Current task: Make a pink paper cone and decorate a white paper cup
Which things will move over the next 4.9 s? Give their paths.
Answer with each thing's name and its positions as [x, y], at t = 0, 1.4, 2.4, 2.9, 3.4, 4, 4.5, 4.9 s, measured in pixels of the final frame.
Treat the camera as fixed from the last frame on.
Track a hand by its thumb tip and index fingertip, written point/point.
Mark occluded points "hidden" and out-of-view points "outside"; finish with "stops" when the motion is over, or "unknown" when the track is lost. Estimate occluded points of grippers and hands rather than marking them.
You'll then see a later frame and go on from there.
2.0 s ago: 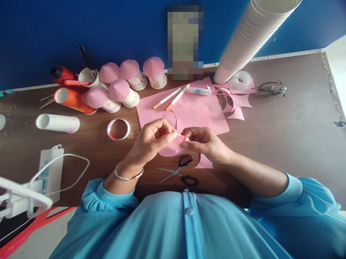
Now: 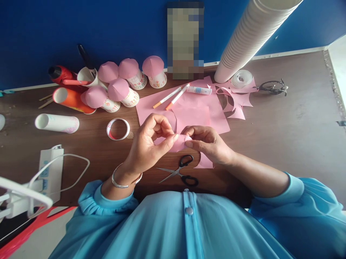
left hand: [180, 135]/[168, 131] [186, 140]/[176, 145] [170, 126]/[162, 143] [182, 137]/[171, 144] [180, 134]/[172, 142] [174, 129]/[169, 135] [175, 133]/[169, 131] [178, 139]/[171, 130]

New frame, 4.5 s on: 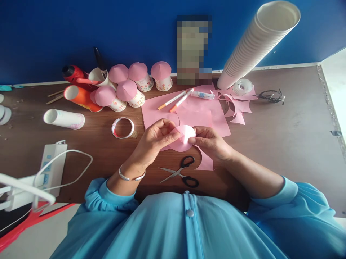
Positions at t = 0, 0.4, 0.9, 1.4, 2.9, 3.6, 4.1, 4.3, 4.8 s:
pink paper cone: [183, 138] [183, 140] [184, 138] [185, 139] [185, 142] [181, 137] [182, 143] [182, 146] [184, 147]
left hand: [181, 133]/[174, 131] [183, 139]/[176, 130] [172, 129]/[176, 139] [178, 141]/[178, 140] [185, 141]/[177, 142] [177, 130]/[169, 124] [183, 136]/[175, 128] [189, 140]/[179, 133] [181, 131]/[181, 129]
right hand: [189, 139]/[189, 140] [190, 139]/[189, 139] [192, 137]/[190, 138] [192, 137]/[189, 138] [184, 141]/[187, 146] [185, 148]/[182, 141] [189, 143]/[186, 123] [184, 148]/[184, 124] [184, 144]/[184, 127]

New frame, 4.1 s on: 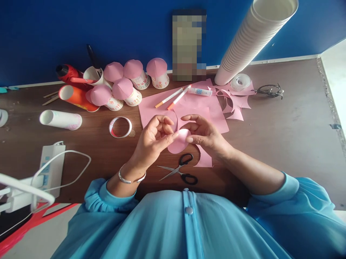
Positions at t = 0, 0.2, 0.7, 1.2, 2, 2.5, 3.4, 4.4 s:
left hand: [180, 133]/[171, 125] [186, 138]/[176, 131] [178, 129]/[178, 127] [183, 137]/[177, 142] [182, 139]/[176, 145] [177, 134]/[172, 138] [179, 135]/[171, 140] [179, 135]/[172, 141]
right hand: [185, 140]/[183, 120] [180, 145]/[181, 121] [181, 142]/[181, 125] [181, 140]/[180, 130] [180, 139]/[183, 142] [186, 129]/[191, 141] [179, 151]/[182, 146] [180, 146]/[186, 147]

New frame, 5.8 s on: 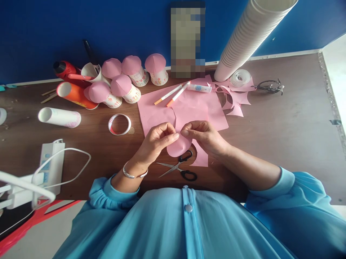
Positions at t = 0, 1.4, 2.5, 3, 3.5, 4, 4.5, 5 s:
pink paper cone: [178, 144] [176, 132] [177, 130] [176, 133] [164, 126] [164, 124] [169, 125] [175, 113]
black-handled scissors: [178, 167] [178, 167] [178, 167] [178, 167] [178, 167] [177, 169] [187, 166] [215, 133]
left hand: [180, 134]/[172, 139] [169, 120]/[164, 133] [178, 130]/[174, 130] [178, 128]/[175, 132] [163, 118]/[161, 122] [160, 117]/[157, 120] [164, 114]/[162, 116] [175, 102]/[167, 113]
right hand: [181, 131]/[183, 137] [181, 132]/[185, 134] [184, 128]/[187, 130] [180, 132]/[183, 134] [182, 163]/[180, 164] [183, 166]/[179, 164] [191, 162]/[183, 159] [228, 146]/[205, 136]

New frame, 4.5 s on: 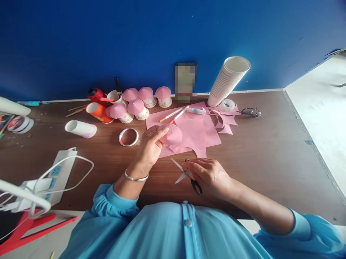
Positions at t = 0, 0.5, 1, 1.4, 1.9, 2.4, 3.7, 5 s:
pink paper cone: [172, 136] [177, 127] [181, 129] [185, 133] [185, 134] [185, 134] [185, 135] [183, 137]
black-handled scissors: [186, 173] [207, 143] [207, 139] [201, 143] [201, 144] [201, 143] [201, 144] [201, 146]
left hand: [170, 128]/[168, 129] [178, 120]/[172, 127] [182, 122]/[172, 128] [187, 127]/[176, 132] [189, 129]/[176, 134] [188, 130]/[177, 135] [187, 131]/[177, 136] [186, 134]/[175, 137]
right hand: [189, 169]/[183, 167] [217, 153]/[200, 146] [213, 152]/[202, 138] [205, 157]/[195, 148] [206, 156]/[195, 148] [206, 156]/[194, 149] [205, 155]/[195, 150] [203, 158]/[195, 150]

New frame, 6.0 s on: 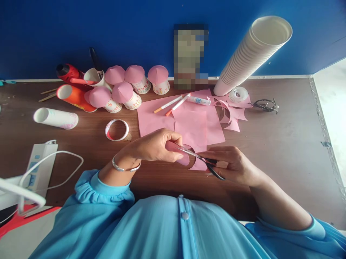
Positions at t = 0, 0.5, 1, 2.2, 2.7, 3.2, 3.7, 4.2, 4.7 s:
pink paper cone: [179, 153] [180, 153] [179, 153] [178, 155] [179, 153] [180, 145] [181, 143] stops
black-handled scissors: [201, 158] [201, 158] [201, 158] [202, 160] [207, 154] [207, 148] [205, 153] stops
left hand: [181, 157]/[174, 155] [179, 157]/[173, 156] [179, 157]/[174, 156] [178, 158]/[173, 157] [180, 156]/[175, 155] [185, 143]/[175, 144] [185, 140]/[170, 142] [185, 137]/[171, 139] [188, 136]/[175, 141]
right hand: [206, 165]/[193, 153] [206, 167]/[194, 154] [206, 166]/[194, 155] [208, 166]/[194, 157] [206, 162]/[199, 152] [207, 160]/[199, 148] [205, 165]/[197, 151] [204, 167]/[196, 152] [207, 169]/[195, 153]

